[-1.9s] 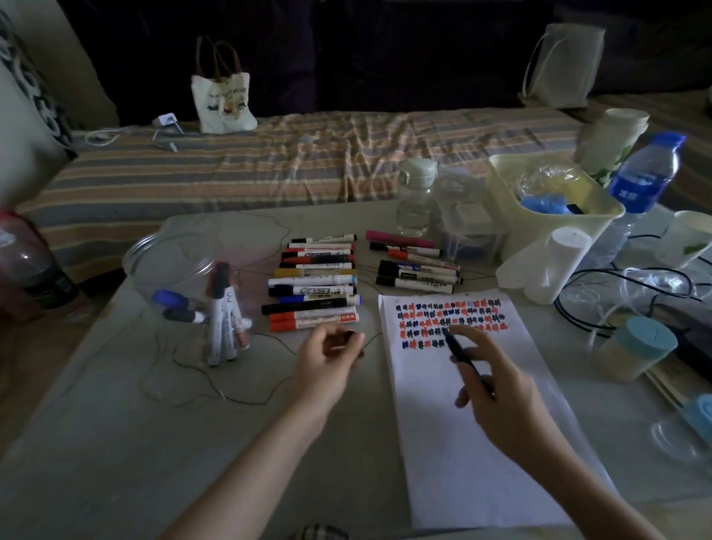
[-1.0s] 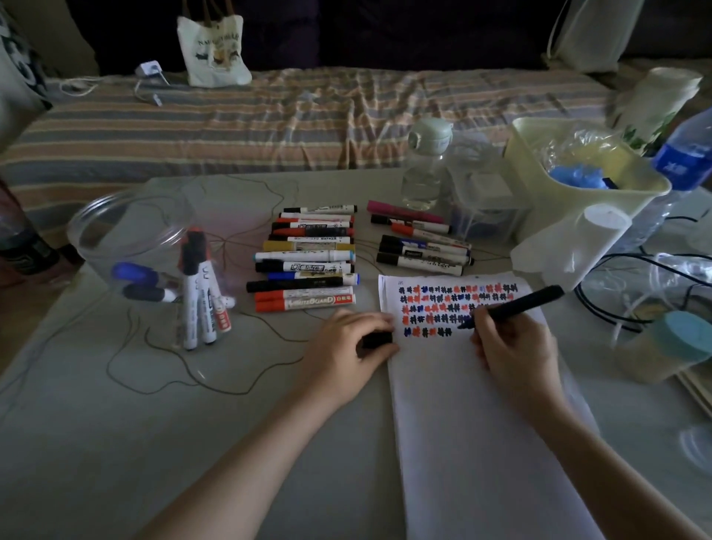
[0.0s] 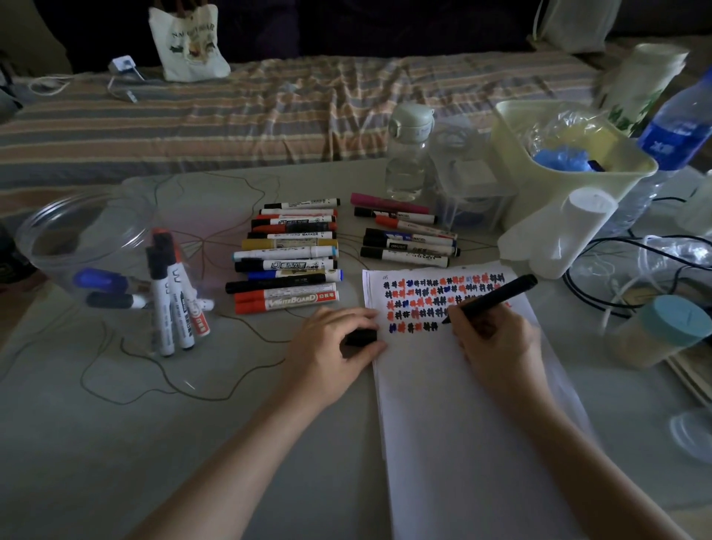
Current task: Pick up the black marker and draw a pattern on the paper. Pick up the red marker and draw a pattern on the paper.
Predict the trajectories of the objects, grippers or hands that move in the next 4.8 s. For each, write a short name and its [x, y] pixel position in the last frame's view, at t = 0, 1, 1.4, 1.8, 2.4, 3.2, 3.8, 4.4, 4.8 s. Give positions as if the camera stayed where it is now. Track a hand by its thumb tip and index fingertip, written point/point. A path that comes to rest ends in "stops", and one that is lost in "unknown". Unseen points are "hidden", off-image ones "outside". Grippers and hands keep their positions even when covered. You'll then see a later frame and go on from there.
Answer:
black marker: [493, 298] [496, 298] [492, 292] [420, 360] [362, 383] [336, 297] [416, 251] [400, 260] [400, 260]
red marker with white barrel: [287, 302] [287, 302] [287, 302] [287, 302] [287, 302] [287, 302] [287, 302] [304, 302] [307, 329]
left hand: [385, 341]/[378, 322] [382, 341]/[378, 325] [328, 322]/[326, 314] [284, 359]/[301, 349] [260, 394]/[273, 368] [275, 306]/[276, 292] [295, 318]/[295, 296] [277, 318]/[282, 294] [298, 330]/[291, 314]
right hand: [455, 309]/[456, 312] [456, 307]/[457, 310] [448, 299]/[443, 304] [379, 346]/[363, 355] [311, 397]/[312, 392] [388, 286]/[362, 299] [423, 258]/[423, 245] [367, 290]/[361, 272] [360, 337]/[354, 312]

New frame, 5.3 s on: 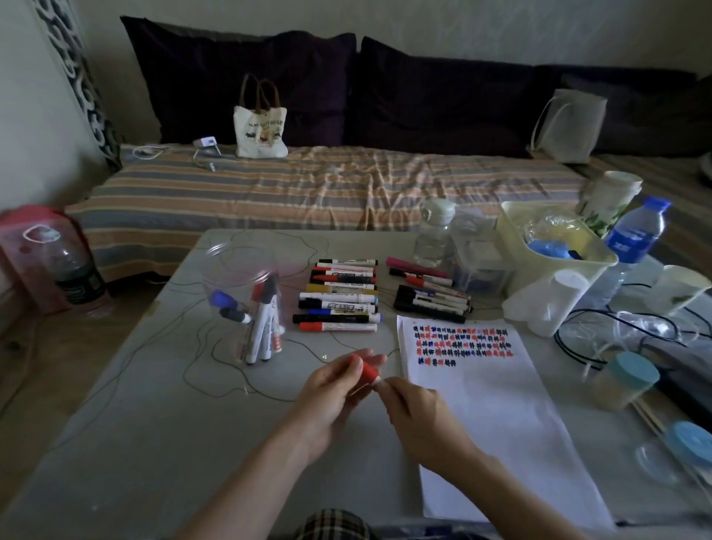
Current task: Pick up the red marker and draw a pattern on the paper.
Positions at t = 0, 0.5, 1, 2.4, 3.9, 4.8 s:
red marker with white barrel: [379, 384] [442, 396] [484, 354] [500, 342] [512, 340] [461, 393]
left hand: [361, 362]/[374, 356] [339, 340]/[346, 341] [388, 367]/[413, 357] [428, 376]/[428, 367] [398, 346]/[415, 336] [378, 387]/[382, 380]
right hand: [377, 381]/[382, 407] [437, 393]/[440, 412] [494, 355]/[488, 324] [471, 343]/[472, 360] [479, 335]/[479, 356] [435, 373]/[421, 388]

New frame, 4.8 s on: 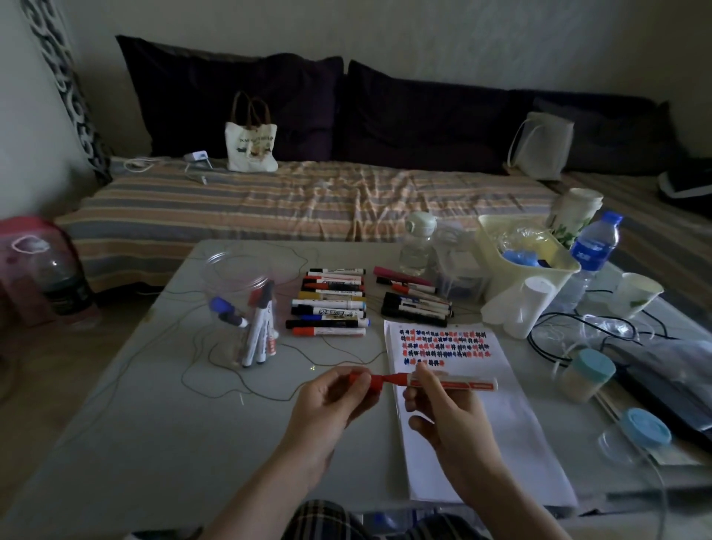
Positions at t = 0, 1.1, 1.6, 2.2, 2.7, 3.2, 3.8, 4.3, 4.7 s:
red marker with white barrel: [441, 382] [385, 367] [224, 310] [237, 280] [245, 300] [254, 318] stops
red marker with white barrel: [328, 332] [328, 332] [328, 332] [328, 332] [328, 332] [328, 332] [327, 343] [360, 370] [375, 363]
left hand: [368, 380]/[372, 375] [349, 359]/[342, 345] [197, 292]/[159, 270] [234, 261]/[219, 237] [261, 250]/[263, 249] [318, 363]/[319, 355] [315, 364]/[318, 356] [342, 350]/[351, 344] [351, 345]/[362, 346]
right hand: [418, 365]/[406, 380] [431, 370]/[418, 380] [254, 341]/[260, 336] [351, 339]/[346, 333] [366, 351]/[359, 346] [348, 344]/[339, 321] [338, 349]/[343, 347] [360, 372]/[352, 389] [370, 363]/[378, 388]

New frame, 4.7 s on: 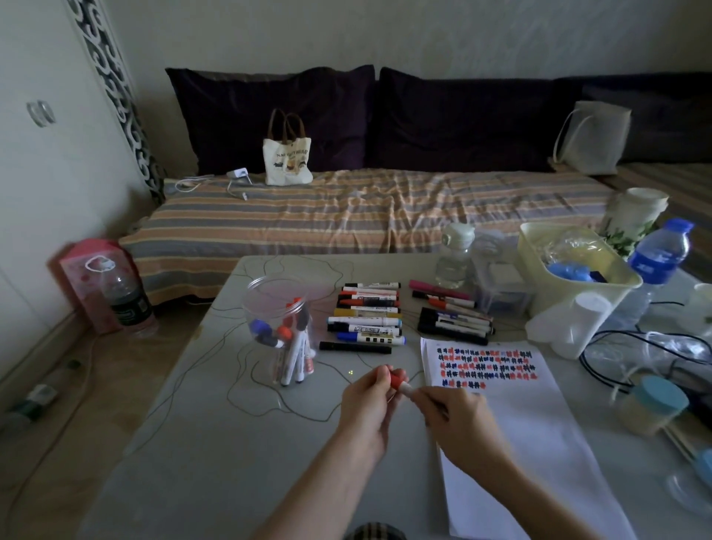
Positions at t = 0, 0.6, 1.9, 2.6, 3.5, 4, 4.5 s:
red marker with white barrel: [411, 391] [459, 392] [527, 353] [526, 366] [527, 368] [543, 360] [473, 402]
left hand: [386, 369]/[397, 369] [435, 366]/[436, 368] [443, 400]/[439, 386] [444, 401]/[441, 387] [443, 400]/[441, 388] [435, 395]/[436, 381] [397, 414]/[398, 403]
right hand: [406, 391]/[414, 416] [457, 392]/[458, 404] [505, 357]/[501, 371] [500, 369]/[500, 381] [502, 370]/[506, 384] [517, 353]/[512, 368] [455, 390]/[439, 405]

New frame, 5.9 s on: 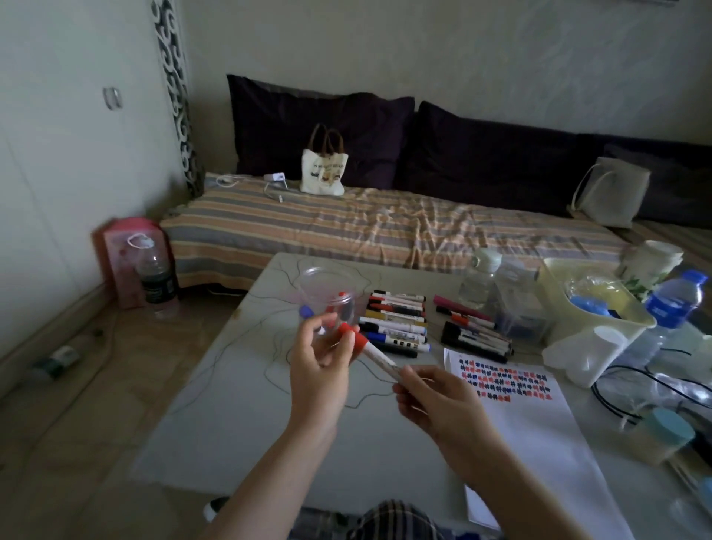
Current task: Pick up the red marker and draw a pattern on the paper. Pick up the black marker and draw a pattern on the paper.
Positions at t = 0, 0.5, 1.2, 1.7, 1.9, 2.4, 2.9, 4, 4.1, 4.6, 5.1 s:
red marker with white barrel: [376, 354] [308, 255] [318, 323] stops
black marker: [392, 350] [392, 350] [392, 350] [392, 350] [386, 362] [450, 388] [488, 396] [554, 387] [557, 391] [549, 388] [549, 388]
left hand: [351, 332]/[342, 315] [300, 231]/[293, 227] [392, 334]/[392, 335] [381, 387]/[382, 378] [382, 386]/[383, 377] [424, 368]/[427, 362] [470, 379]/[479, 376] [466, 398]/[459, 378] stops
right hand: [400, 374]/[395, 378] [409, 356]/[403, 359] [438, 378]/[430, 375] [395, 362]/[393, 346] [395, 365]/[401, 353] [461, 404]/[447, 400] [485, 401]/[482, 416] [525, 386]/[527, 395] [530, 388]/[529, 397] stops

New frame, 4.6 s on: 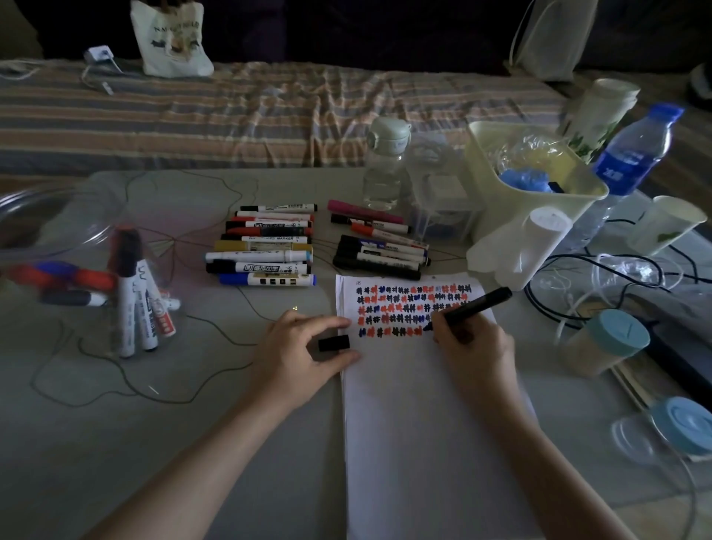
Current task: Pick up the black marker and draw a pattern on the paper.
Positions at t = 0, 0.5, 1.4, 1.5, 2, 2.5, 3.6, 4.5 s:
black marker: [469, 308] [469, 309] [482, 307] [492, 299] [385, 388] [328, 389] [86, 321] hidden
left hand: [361, 355]/[349, 316] [361, 353]/[348, 317] [342, 335]/[342, 322] [324, 326]/[326, 319] [277, 368]/[277, 361] [250, 368]/[263, 370] outside [77, 203]/[77, 223]
right hand: [439, 315]/[443, 330] [441, 315]/[443, 329] [450, 300]/[446, 319] [456, 293]/[452, 298] [367, 349]/[355, 357] [311, 361]/[308, 385] [120, 377]/[117, 367] [278, 366]/[262, 360]

